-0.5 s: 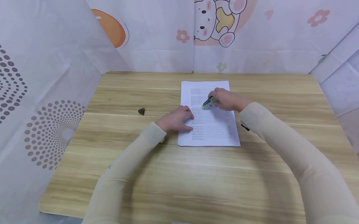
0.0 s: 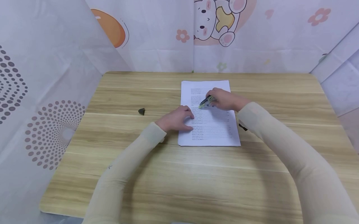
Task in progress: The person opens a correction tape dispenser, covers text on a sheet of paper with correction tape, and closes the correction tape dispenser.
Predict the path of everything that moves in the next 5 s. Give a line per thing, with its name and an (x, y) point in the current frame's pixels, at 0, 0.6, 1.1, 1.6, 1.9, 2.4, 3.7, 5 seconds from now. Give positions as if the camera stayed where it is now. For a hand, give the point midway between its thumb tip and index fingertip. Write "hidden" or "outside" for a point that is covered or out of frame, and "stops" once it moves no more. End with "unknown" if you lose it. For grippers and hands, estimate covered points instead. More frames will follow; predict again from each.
right hand: (208, 101) (206, 101) (205, 101) (204, 101) (205, 101) (208, 100) (210, 100) (216, 100)

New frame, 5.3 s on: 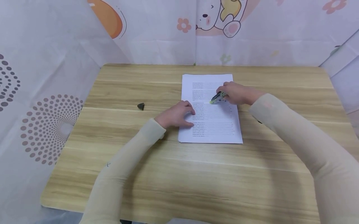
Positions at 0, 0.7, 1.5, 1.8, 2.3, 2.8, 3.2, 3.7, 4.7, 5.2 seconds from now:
gray and green correction tape dispenser: (218, 98) (223, 97) (228, 98) (228, 98) (229, 98) (229, 98) (231, 97) (232, 96) stops
right hand: (221, 95) (226, 96) (230, 95) (230, 96) (231, 96) (232, 96) (235, 96) (237, 96) stops

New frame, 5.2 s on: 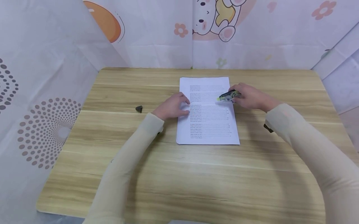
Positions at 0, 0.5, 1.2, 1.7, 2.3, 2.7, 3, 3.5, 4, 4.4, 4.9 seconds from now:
gray and green correction tape dispenser: (229, 96) (228, 95) (227, 94) (226, 93) (226, 92) (225, 91) (225, 90) (223, 89) (221, 87) (219, 87) (218, 87)
left hand: (187, 109) (188, 105) (188, 102) stops
right hand: (232, 95) (231, 94) (229, 93) (229, 92) (228, 91) (228, 89) (228, 88) (225, 88) (223, 87) (221, 86) (220, 86)

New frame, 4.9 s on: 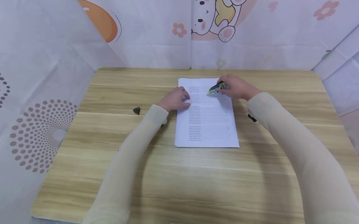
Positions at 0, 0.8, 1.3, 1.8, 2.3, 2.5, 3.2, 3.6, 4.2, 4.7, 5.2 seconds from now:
gray and green correction tape dispenser: (218, 88) (212, 88) (209, 88) (207, 89) (206, 90) (206, 90) (206, 90) (209, 90) (213, 90) (216, 89) (220, 90)
right hand: (219, 87) (214, 87) (211, 87) (208, 87) (207, 88) (207, 88) (208, 87) (210, 87) (215, 88) (218, 88) (222, 88)

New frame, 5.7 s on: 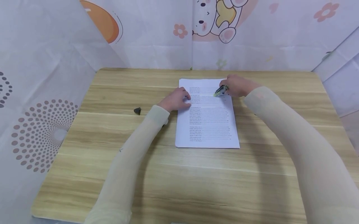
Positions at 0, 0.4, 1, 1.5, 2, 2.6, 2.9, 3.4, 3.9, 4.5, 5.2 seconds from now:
gray and green correction tape dispenser: (221, 91) (222, 91) (226, 91) (234, 94) (237, 97) (241, 103) (243, 106) (244, 109) (242, 111) stops
left hand: (189, 103) (189, 103) (189, 103) (184, 102) (172, 102) (154, 103) (145, 105) (136, 109) (132, 111) (135, 112) (139, 110)
right hand: (223, 89) (223, 90) (228, 90) (232, 91) (235, 94) (238, 99) (239, 102) (240, 105) (239, 107) (240, 108) (243, 107)

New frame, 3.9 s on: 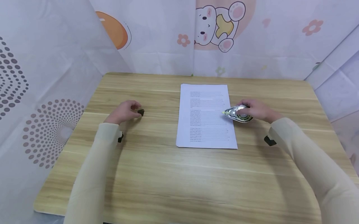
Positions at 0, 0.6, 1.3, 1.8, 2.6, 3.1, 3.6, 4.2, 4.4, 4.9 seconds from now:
gray and green correction tape dispenser: (238, 114) (240, 114) (240, 116) (239, 115) (235, 114) (233, 115) (228, 115) (222, 114) (219, 113) (217, 113)
small dark dispenser cap: (141, 112) (141, 112) (144, 109) (152, 109) (166, 109) (175, 110) (183, 110) (190, 112) (193, 113) (196, 113)
left hand: (138, 111) (140, 113) (144, 110) (152, 109) (166, 110) (175, 112) (184, 112) (192, 113) (194, 114) (197, 116)
right hand: (236, 110) (237, 111) (239, 110) (238, 110) (235, 108) (232, 108) (227, 108) (220, 107) (218, 107) (215, 108)

